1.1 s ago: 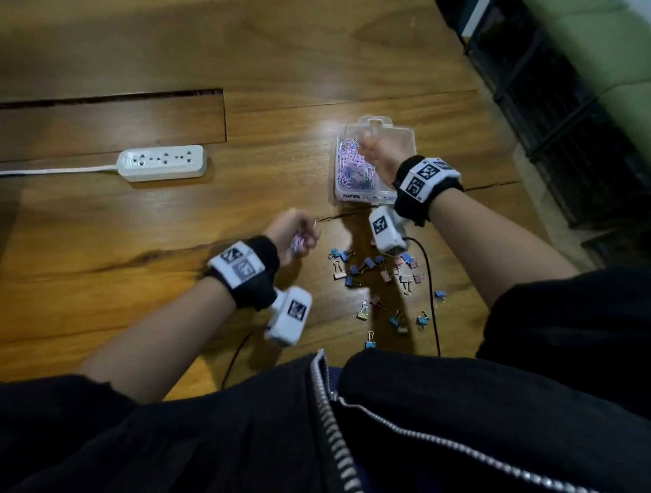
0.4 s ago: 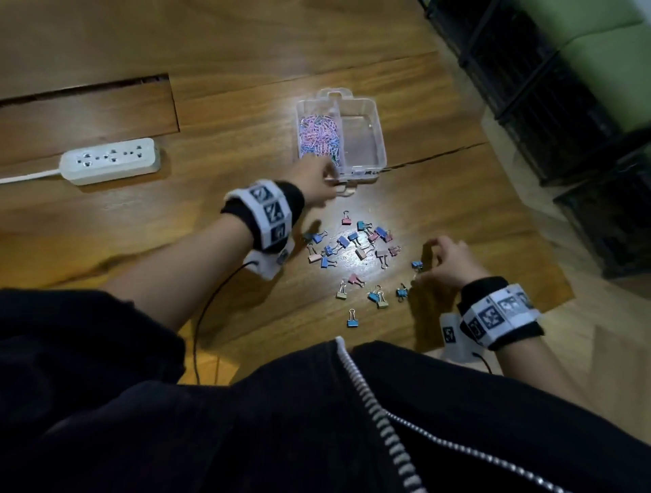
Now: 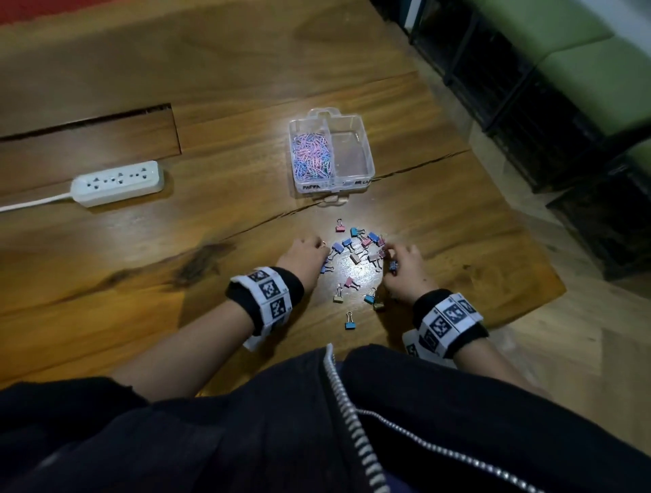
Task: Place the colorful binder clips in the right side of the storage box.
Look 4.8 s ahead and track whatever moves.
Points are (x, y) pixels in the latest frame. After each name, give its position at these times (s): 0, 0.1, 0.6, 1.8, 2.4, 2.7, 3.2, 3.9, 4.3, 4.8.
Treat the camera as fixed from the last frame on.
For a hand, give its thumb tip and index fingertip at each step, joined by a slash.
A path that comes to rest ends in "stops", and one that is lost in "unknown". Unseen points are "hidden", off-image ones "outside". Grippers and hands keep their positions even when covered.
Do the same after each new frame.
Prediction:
dark blue binder clip: (324, 268) (327, 275) (328, 281) (328, 281) (328, 281) (328, 281) (328, 281) (328, 281) hidden hidden
left hand: (316, 264)/(329, 246) (318, 266)/(329, 253) (333, 231)/(334, 228) (335, 260)/(346, 245) (332, 267)/(335, 264) (336, 270)/(342, 262) (337, 239)/(340, 235) (347, 230)/(354, 220) (330, 298)/(343, 291) (327, 278)/(332, 273)
right hand: (386, 279)/(380, 245) (373, 274)/(377, 243) (382, 268)/(385, 260) (368, 182)/(360, 170) (364, 248)/(359, 243) (372, 235)/(369, 229) (372, 167)/(363, 158) (360, 265)/(354, 244) (366, 252)/(364, 246) (364, 155)/(364, 150)

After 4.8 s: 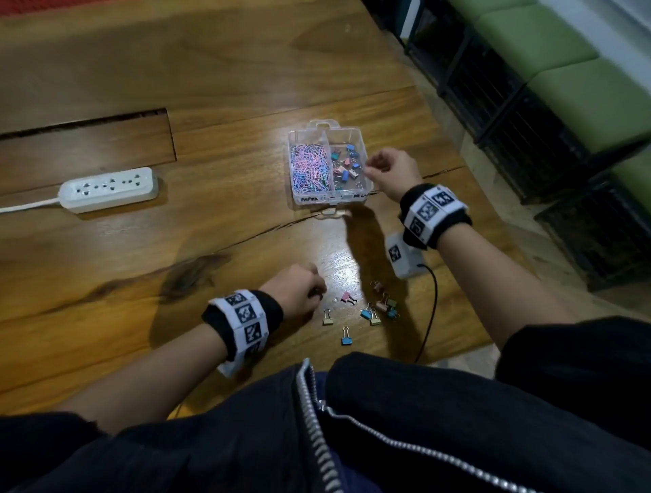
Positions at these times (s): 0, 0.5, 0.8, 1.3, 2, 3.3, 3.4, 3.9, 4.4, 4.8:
yellow binder clip: (374, 319) (374, 319) (374, 319) (374, 319) (374, 319) (374, 319) (374, 319) (394, 305) (384, 242) hidden
left hand: (325, 294)/(329, 287) (355, 166)/(361, 155) (355, 282)/(368, 260) (342, 321)/(352, 311) (335, 268)/(339, 263) (359, 329)/(376, 310) (353, 328)/(366, 315) (381, 318)/(386, 311) (342, 310)/(344, 307) (327, 238)/(334, 239)
right hand: (364, 170)/(364, 165) (386, 321)/(376, 278) (392, 307)/(375, 277) (382, 294)/(375, 286) (366, 183)/(366, 182) (383, 300)/(382, 288) (382, 301)/(381, 287) (402, 304)/(395, 301) (386, 244)/(385, 239) (369, 179)/(366, 171)

